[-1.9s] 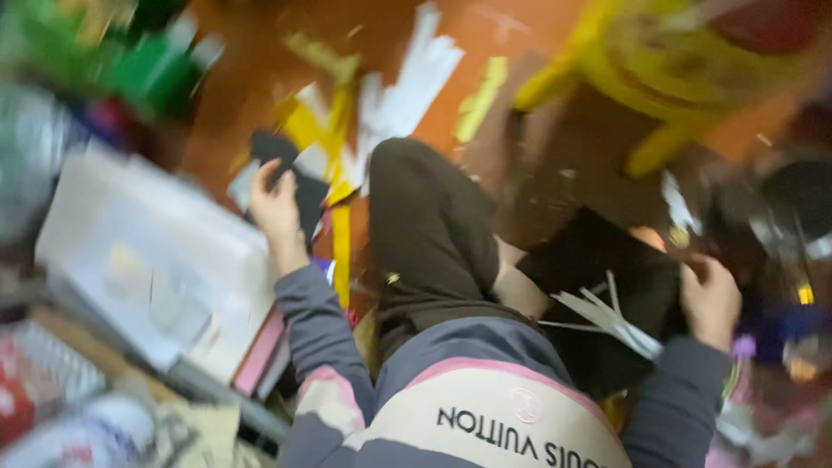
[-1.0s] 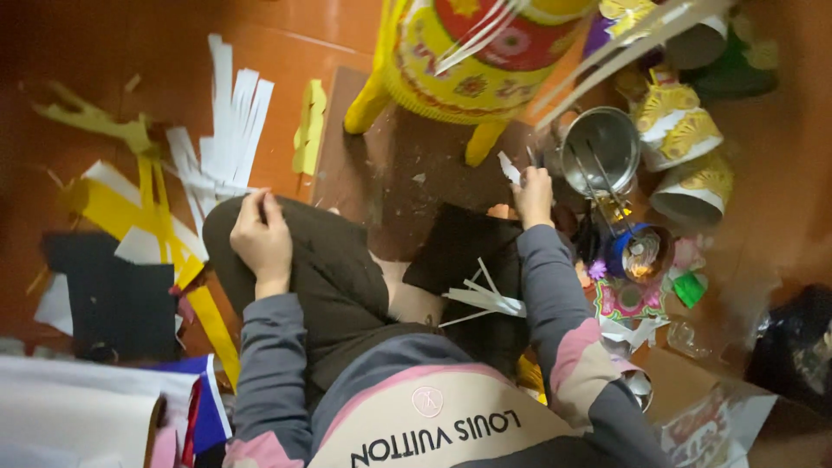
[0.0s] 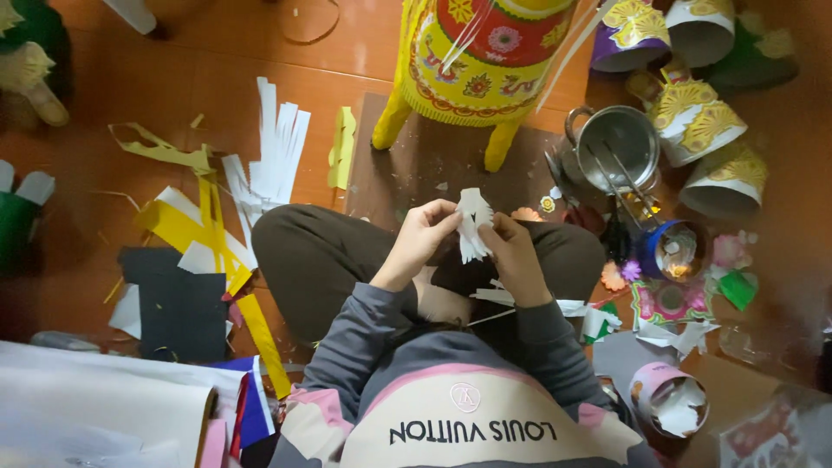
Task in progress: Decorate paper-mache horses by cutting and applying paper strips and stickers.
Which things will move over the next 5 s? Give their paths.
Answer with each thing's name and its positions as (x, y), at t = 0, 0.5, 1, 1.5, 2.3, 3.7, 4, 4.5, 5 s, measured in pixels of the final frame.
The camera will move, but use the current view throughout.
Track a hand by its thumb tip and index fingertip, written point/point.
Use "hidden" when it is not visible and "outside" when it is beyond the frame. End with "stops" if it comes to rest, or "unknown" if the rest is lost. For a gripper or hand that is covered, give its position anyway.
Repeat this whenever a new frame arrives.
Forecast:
white fringed paper cutout: (473, 224) (462, 214) (455, 208) (474, 177) (614, 138) outside hidden hidden hidden
left hand: (464, 215)/(466, 211) (452, 221)/(451, 212) (322, 181)/(321, 165) (461, 189)/(465, 170) (586, 111)/(619, 49) unknown
right hand: (477, 228)/(481, 234) (464, 229)/(466, 219) (468, 211)/(470, 208) (465, 208)/(463, 190) (669, 102)/(739, 55) unknown

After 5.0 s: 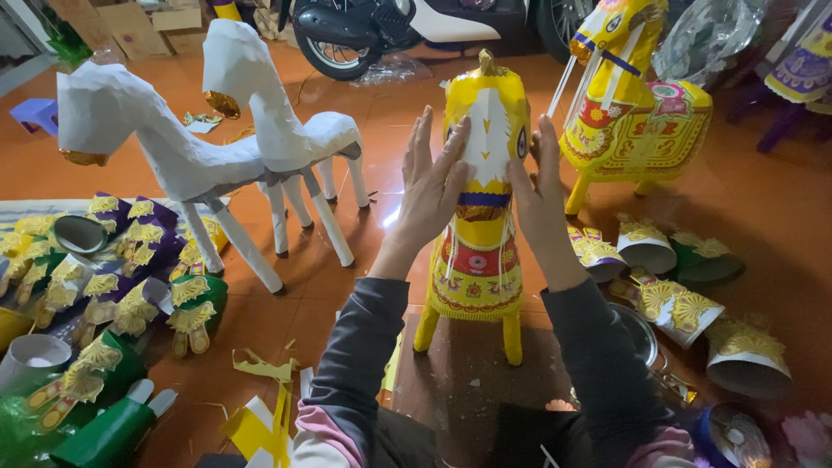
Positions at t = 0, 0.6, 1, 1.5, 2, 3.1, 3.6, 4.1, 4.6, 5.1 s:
blue pen: hidden hidden hidden hidden hidden hidden outside (690, 461) (695, 354) (606, 97)
left hand: (463, 164)/(466, 122) (467, 166)/(462, 121) (457, 199)/(460, 157) (452, 219)/(452, 177) (453, 225)/(454, 184) (435, 367)/(427, 350) (479, 351)/(471, 332) (448, 267)/(429, 234) (468, 204)/(447, 177) (473, 218)/(452, 180)
right hand: (513, 158)/(545, 115) (509, 134)/(497, 93) (518, 191)/(512, 148) (524, 209)/(520, 169) (511, 222)/(511, 183) outside outside (637, 449)/(652, 464) (687, 358)/(697, 349) (603, 92)/(606, 94)

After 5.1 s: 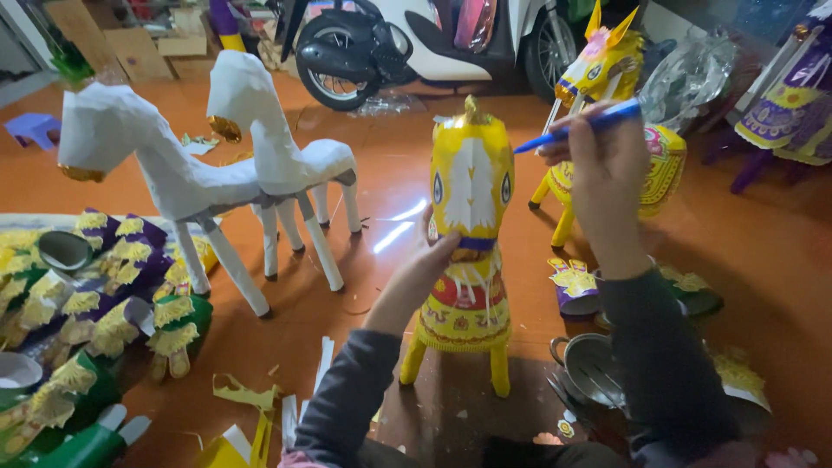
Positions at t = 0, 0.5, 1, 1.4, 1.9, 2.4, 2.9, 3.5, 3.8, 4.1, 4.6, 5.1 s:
yellow paper-mache horse: (468, 266) (468, 292) (469, 298) (474, 295) (475, 286) (468, 267) (472, 258) (473, 275) (483, 272) (476, 269) (463, 276) (460, 268)
blue pen: (578, 127) (559, 119) (528, 142) (428, 128) (434, 118) (523, 123) (676, 451) hidden hidden hidden hidden hidden
left hand: (456, 238)/(437, 202) (455, 287)/(436, 227) (450, 292)/(435, 232) (456, 292)/(434, 233) (456, 284)/(438, 230) (454, 237)/(437, 202) (446, 272)/(430, 229) (413, 361)/(404, 340) (414, 369)/(405, 338) (417, 363)/(414, 339) (410, 359)/(404, 342) (389, 393)/(377, 383)
right hand: (575, 123)/(579, 125) (543, 120)/(558, 123) (514, 136)/(535, 145) (422, 150)/(455, 143) (422, 129)/(455, 119) (575, 121)/(594, 131) (654, 461)/outside (627, 446)/(633, 444) (515, 372)/(517, 354) (471, 355)/(496, 330) (479, 357)/(491, 350) (577, 394)/(576, 384)

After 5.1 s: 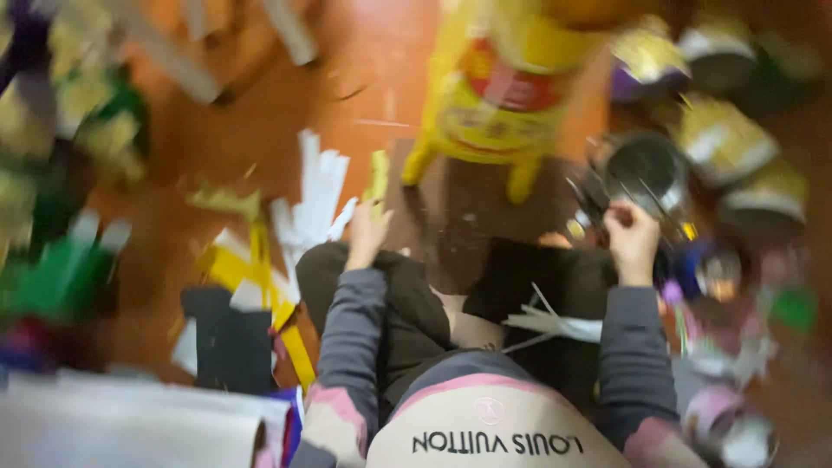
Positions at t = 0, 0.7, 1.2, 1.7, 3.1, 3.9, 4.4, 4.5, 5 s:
yellow paper horse ear: hidden hidden hidden hidden (598, 294) (474, 242) (527, 241) (543, 244) (540, 271)
left hand: (391, 211)/(376, 199) (350, 209)/(336, 208) (354, 202)/(340, 197) (353, 200)/(332, 211) (555, 279)/(555, 298) (468, 254)/(475, 249) (518, 246)/(513, 241) (525, 251)/(523, 244) (527, 275)/(532, 283)
right hand: (609, 216)/(611, 206) (627, 247)/(620, 258) (640, 263)/(639, 266) (694, 410)/(696, 410) (616, 311)/(612, 307) (583, 168)/(598, 153) (594, 233)/(588, 207) (571, 257)/(561, 236) (568, 270)/(572, 269)

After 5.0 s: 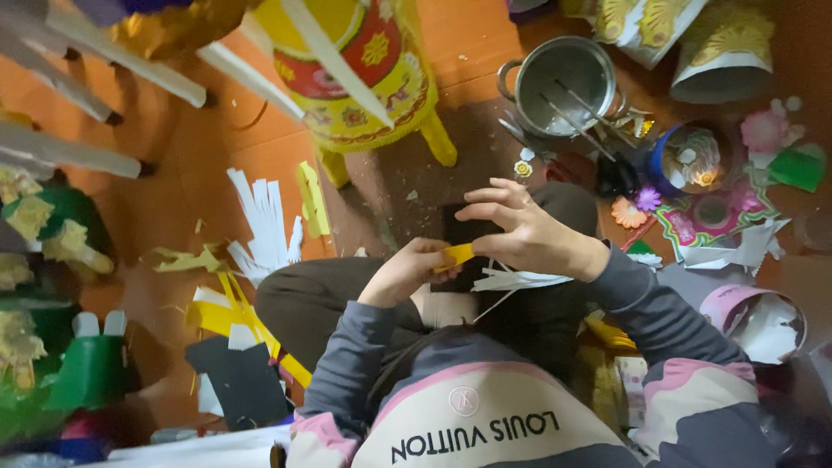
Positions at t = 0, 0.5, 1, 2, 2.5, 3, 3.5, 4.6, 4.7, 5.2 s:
yellow paper horse ear: (456, 255) (424, 230) (423, 225) (420, 224) (440, 204) (427, 225) (433, 211) (432, 260) (433, 258) (436, 276)
gold foil piece: hidden hidden hidden (641, 103) (608, 126) (419, 223) (421, 216) (439, 257) (442, 254) hidden
left hand: (453, 259)/(464, 264) (422, 241)/(431, 243) (427, 235)/(434, 242) (431, 228)/(436, 235) (442, 227)/(448, 230) (433, 238)/(426, 218) (418, 233)/(423, 223) (426, 269)/(436, 260) (426, 266)/(439, 257) (407, 237)/(397, 223)
right hand: (471, 251)/(476, 248) (531, 174)/(540, 128) (602, 132)/(607, 110) (646, 113)/(646, 98) (606, 127)/(608, 117) (419, 223)/(410, 200) (424, 226)/(429, 176) (452, 247)/(456, 202) (459, 242)/(464, 198) (486, 204)/(492, 167)

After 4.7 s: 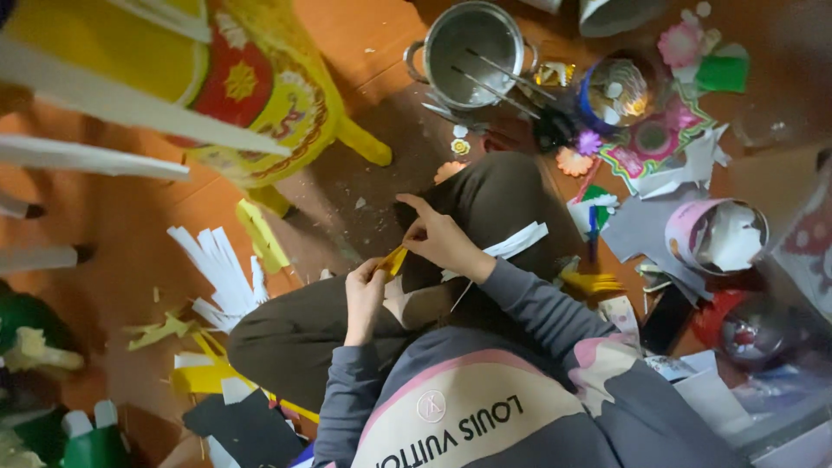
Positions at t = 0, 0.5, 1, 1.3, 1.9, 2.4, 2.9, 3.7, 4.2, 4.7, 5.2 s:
yellow paper horse ear: (393, 261) (404, 276) (404, 276) (404, 276) (404, 276) (404, 276) (404, 276) (404, 276) hidden hidden hidden
yellow paper horse ear: hidden hidden hidden hidden hidden (603, 283) (601, 280) (453, 233) (423, 258) (405, 289) (403, 277)
left hand: (383, 274)/(394, 261) (361, 248)/(348, 236) (335, 261)/(328, 256) (334, 261)/(328, 256) (332, 260)/(327, 256) (334, 263)/(328, 258) (335, 264)/(329, 259) (441, 251)/(452, 231) (417, 263)/(423, 247) (401, 289)/(409, 296) (400, 284)/(403, 290)
right hand: (404, 243)/(397, 197) (424, 196)/(419, 157) (427, 117)/(435, 92) (447, 129)/(455, 102) (674, 254)/(681, 241) (599, 295)/(622, 282) (595, 293)/(624, 280) (454, 264)/(461, 211) (436, 251)/(411, 202) (400, 295)/(405, 294) (451, 236)/(449, 235)

